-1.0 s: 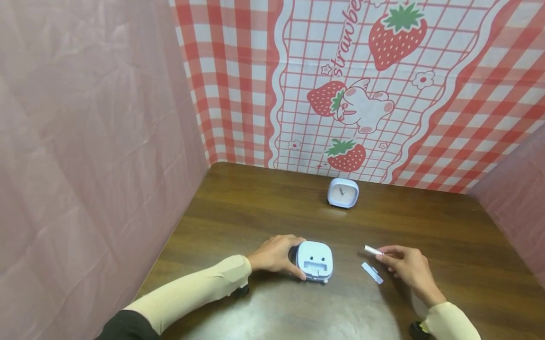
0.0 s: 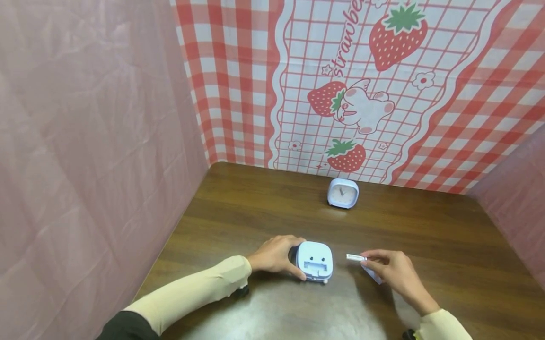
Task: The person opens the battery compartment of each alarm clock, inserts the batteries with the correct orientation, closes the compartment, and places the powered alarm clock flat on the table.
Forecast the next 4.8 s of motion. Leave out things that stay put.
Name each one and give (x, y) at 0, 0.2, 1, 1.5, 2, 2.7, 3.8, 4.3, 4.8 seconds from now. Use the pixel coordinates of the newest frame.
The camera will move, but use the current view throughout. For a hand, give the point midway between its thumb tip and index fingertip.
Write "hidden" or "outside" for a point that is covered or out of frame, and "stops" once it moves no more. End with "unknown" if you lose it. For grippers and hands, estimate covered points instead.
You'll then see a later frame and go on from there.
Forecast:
white battery: (357, 258) (354, 260) (343, 264) (336, 268) (332, 267) (321, 268) (315, 267) stops
right hand: (364, 257) (361, 258) (353, 265) (346, 269) (341, 264) (332, 266) (328, 265) stops

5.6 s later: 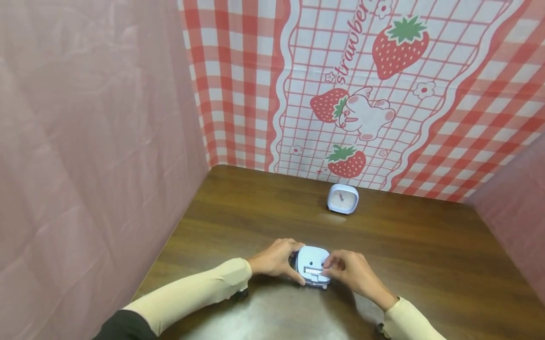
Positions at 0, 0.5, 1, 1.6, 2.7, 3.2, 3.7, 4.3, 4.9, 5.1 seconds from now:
right hand: (328, 269) (337, 267) (349, 270) (369, 273) (378, 278) (376, 276) (374, 275) (374, 275) (366, 276) (367, 273)

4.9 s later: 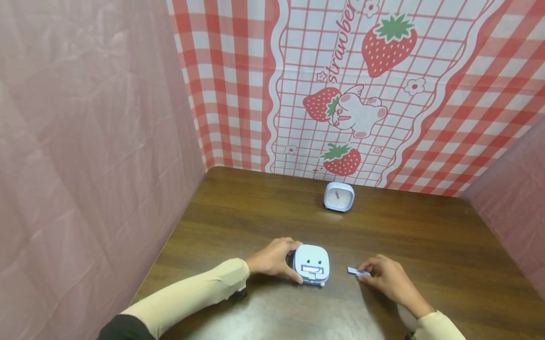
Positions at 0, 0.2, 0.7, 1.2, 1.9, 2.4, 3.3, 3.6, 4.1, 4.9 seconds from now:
pale blue battery cover: (359, 272) (355, 269) (352, 267) (348, 264) (338, 263) (329, 265) (317, 271) (314, 274) (310, 274) (306, 273)
right hand: (363, 273) (364, 269) (362, 266) (356, 264) (347, 265) (341, 266) (331, 271) (326, 274) (319, 276) (314, 275)

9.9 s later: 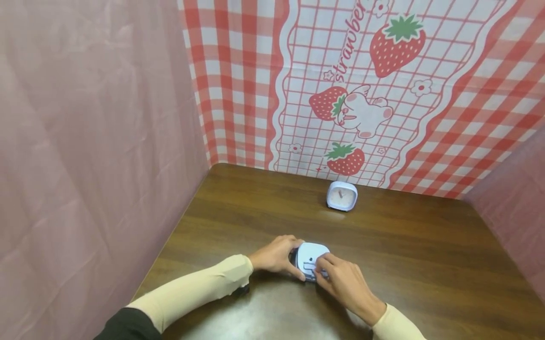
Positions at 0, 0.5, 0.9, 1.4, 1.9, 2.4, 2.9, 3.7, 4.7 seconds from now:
right hand: (321, 271) (321, 272) (322, 273) (320, 275) (323, 268) (329, 259) stops

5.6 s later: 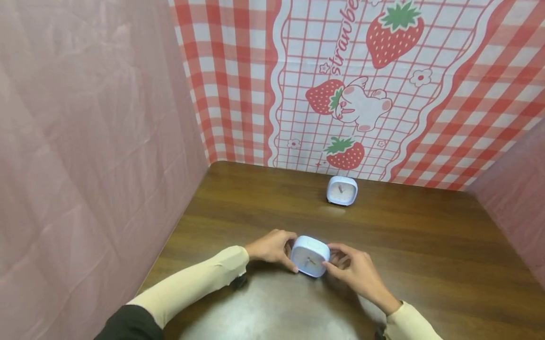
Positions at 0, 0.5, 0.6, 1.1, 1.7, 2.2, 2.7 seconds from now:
pale blue alarm clock: (310, 256) (312, 255) (312, 255) (310, 238) (305, 198) (301, 188) (301, 186)
left hand: (302, 259) (302, 260) (302, 261) (304, 242) (299, 200) (296, 190) (296, 188)
right hand: (329, 256) (331, 253) (330, 253) (329, 233) (323, 192) (317, 180) (317, 178)

